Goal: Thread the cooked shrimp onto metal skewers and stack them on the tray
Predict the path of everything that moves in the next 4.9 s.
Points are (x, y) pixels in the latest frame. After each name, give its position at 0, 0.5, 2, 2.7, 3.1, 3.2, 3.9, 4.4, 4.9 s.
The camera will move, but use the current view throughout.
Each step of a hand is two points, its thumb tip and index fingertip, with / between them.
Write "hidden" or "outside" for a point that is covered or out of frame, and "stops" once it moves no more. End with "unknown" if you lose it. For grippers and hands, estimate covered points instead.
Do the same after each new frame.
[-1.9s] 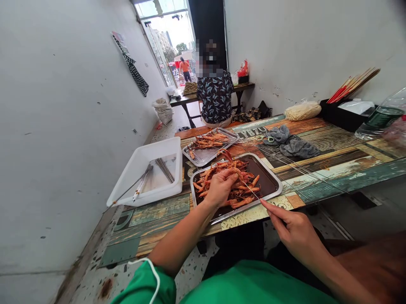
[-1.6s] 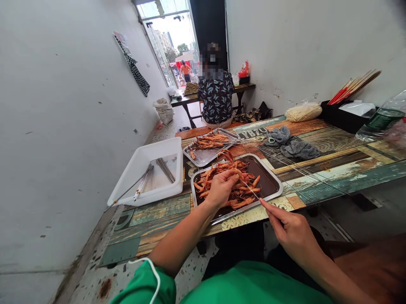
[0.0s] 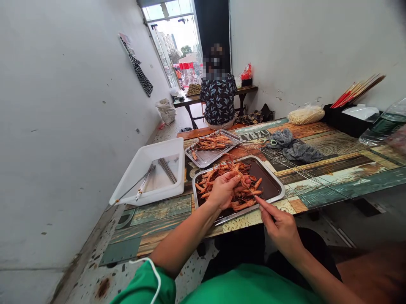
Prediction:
thin metal skewer: (254, 195) (255, 197) (252, 200) (258, 210) (260, 203) (261, 203) (265, 203) stops
left hand: (243, 175)/(243, 176) (236, 168)/(238, 169) (235, 171)/(238, 171) (234, 172)/(238, 173) (235, 171)/(238, 173) (233, 168)/(239, 171) (230, 169)/(234, 170) (237, 172)/(239, 173) (234, 172)/(237, 172)
right hand: (261, 209)/(253, 197) (262, 205)/(250, 201) (258, 214)/(252, 203) (265, 221)/(255, 218) (271, 223)/(263, 210) (269, 218)/(262, 209) (282, 226)/(273, 212) (281, 226)/(274, 217) (279, 227)/(271, 217)

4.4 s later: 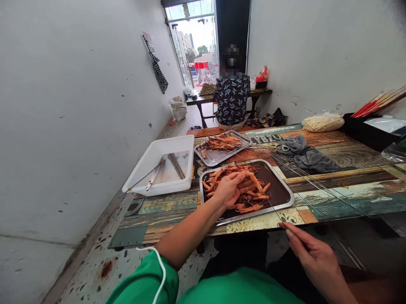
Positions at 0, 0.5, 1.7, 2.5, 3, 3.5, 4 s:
thin metal skewer: (274, 210) (273, 212) (270, 210) (269, 210) (269, 212) (264, 211) (287, 204)
orange cooked shrimp: (254, 180) (250, 182) (248, 183) (249, 184) (250, 186) (248, 186) (269, 174)
left hand: (246, 175)/(248, 176) (243, 174)/(246, 174) (245, 174)/(247, 176) (246, 174)/(248, 176) (248, 175)/(249, 178) (247, 175)/(248, 178) (239, 169)/(244, 168)
right hand: (288, 235)/(281, 225) (286, 236)/(278, 225) (281, 231)/(274, 218) (278, 224)/(271, 215) (277, 226)/(270, 218) (269, 223)/(264, 219) (290, 213)/(284, 207)

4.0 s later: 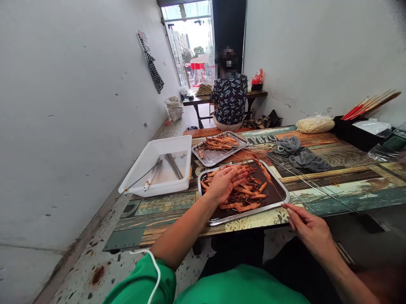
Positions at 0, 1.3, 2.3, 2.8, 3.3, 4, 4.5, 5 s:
thin metal skewer: (283, 202) (286, 200) (292, 193) (296, 194) (273, 154) (232, 146) hidden hidden
orange cooked shrimp: (265, 173) (266, 178) (268, 172) (274, 177) (253, 141) (215, 142) hidden hidden
left hand: (237, 168)/(242, 167) (241, 171)/(241, 167) (240, 172)/(243, 167) (240, 172)/(243, 167) (240, 172)/(244, 167) (239, 171)/(242, 166) (237, 169)/(239, 165) (241, 180)/(244, 176)
right hand: (286, 210)/(280, 205) (291, 206)/(282, 198) (305, 209)/(295, 194) (319, 222)/(306, 200) (283, 165)/(277, 157) (230, 151)/(230, 147) (300, 175)/(304, 173) (302, 177)/(306, 174)

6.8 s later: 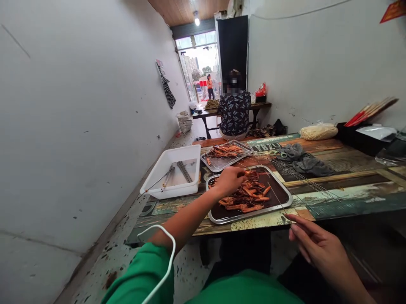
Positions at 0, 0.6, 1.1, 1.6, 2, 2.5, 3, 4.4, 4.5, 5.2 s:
thin metal skewer: (282, 209) (271, 209) (266, 206) (265, 206) (267, 206) (272, 205) (267, 202) (267, 195) stops
orange cooked shrimp: (244, 173) (249, 179) (250, 181) (249, 180) (251, 182) (249, 182) (252, 186) (249, 179) (249, 180) (253, 184)
left hand: (246, 178)/(248, 178) (246, 176)/(248, 176) (248, 176)/(250, 177) (250, 176)/(251, 177) (250, 176)/(252, 176) (248, 175)/(251, 177) (242, 173)/(255, 180) (248, 177)/(250, 179) (249, 177)/(248, 181) (255, 182)/(251, 181)
right hand: (292, 226)/(284, 215) (281, 227)/(273, 214) (276, 223)/(267, 211) (279, 227)/(268, 213) (280, 228)/(268, 212) (284, 224)/(275, 212) (277, 214)/(269, 205) (275, 206)/(269, 200) (275, 208)/(269, 201) (276, 212)/(269, 204)

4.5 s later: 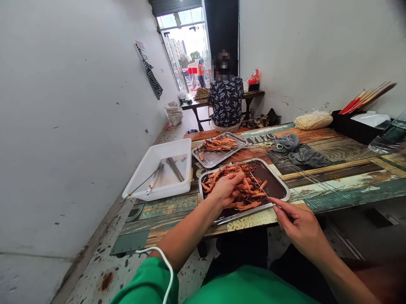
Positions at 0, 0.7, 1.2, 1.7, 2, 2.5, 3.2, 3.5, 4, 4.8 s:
thin metal skewer: (265, 193) (265, 196) (268, 206) (268, 209) (271, 208) stops
left hand: (245, 173)/(244, 177) (251, 179)/(248, 178) (248, 179)/(249, 173) (249, 180)/(250, 177) (249, 180)/(248, 176) (253, 177)/(249, 174) (255, 179)/(252, 178) (255, 179)/(253, 179) (257, 180)/(254, 179) (257, 184)/(258, 182)
right hand: (275, 208)/(267, 199) (275, 211)/(267, 202) (282, 229)/(273, 216) (284, 233)/(273, 217) (286, 230)/(275, 214) (287, 230)/(276, 215) (288, 230)/(277, 215) (288, 231)/(276, 214) (288, 227)/(278, 216) (287, 232)/(275, 218)

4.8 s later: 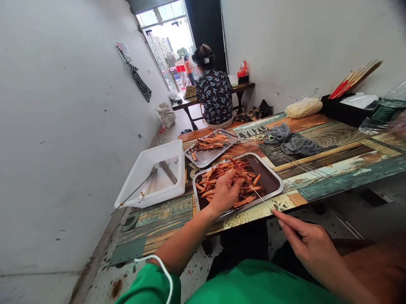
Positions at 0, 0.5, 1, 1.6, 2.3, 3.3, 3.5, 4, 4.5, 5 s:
thin metal skewer: (265, 203) (261, 202) (260, 202) (260, 200) (260, 200) (260, 197) (259, 198) (258, 199) stops
orange cooked shrimp: (239, 169) (236, 170) (235, 169) (235, 169) (238, 171) (240, 173) (242, 175) (243, 178) (239, 175) (235, 172)
left hand: (247, 179)/(249, 178) (243, 176)/(242, 176) (241, 176)/(242, 176) (242, 177)/(242, 176) (245, 175)/(243, 175) (246, 177)/(244, 177) (248, 177)/(244, 177) (243, 170)/(241, 170) (236, 167)/(237, 168) (233, 168)/(236, 168)
right hand: (280, 224)/(269, 212) (273, 216)/(261, 209) (271, 214)/(261, 208) (277, 218)/(264, 204) (271, 214)/(262, 204) (270, 214)/(260, 205) (265, 209)/(256, 203) (263, 206)/(253, 200) (272, 219)/(263, 208) (265, 211)/(255, 209)

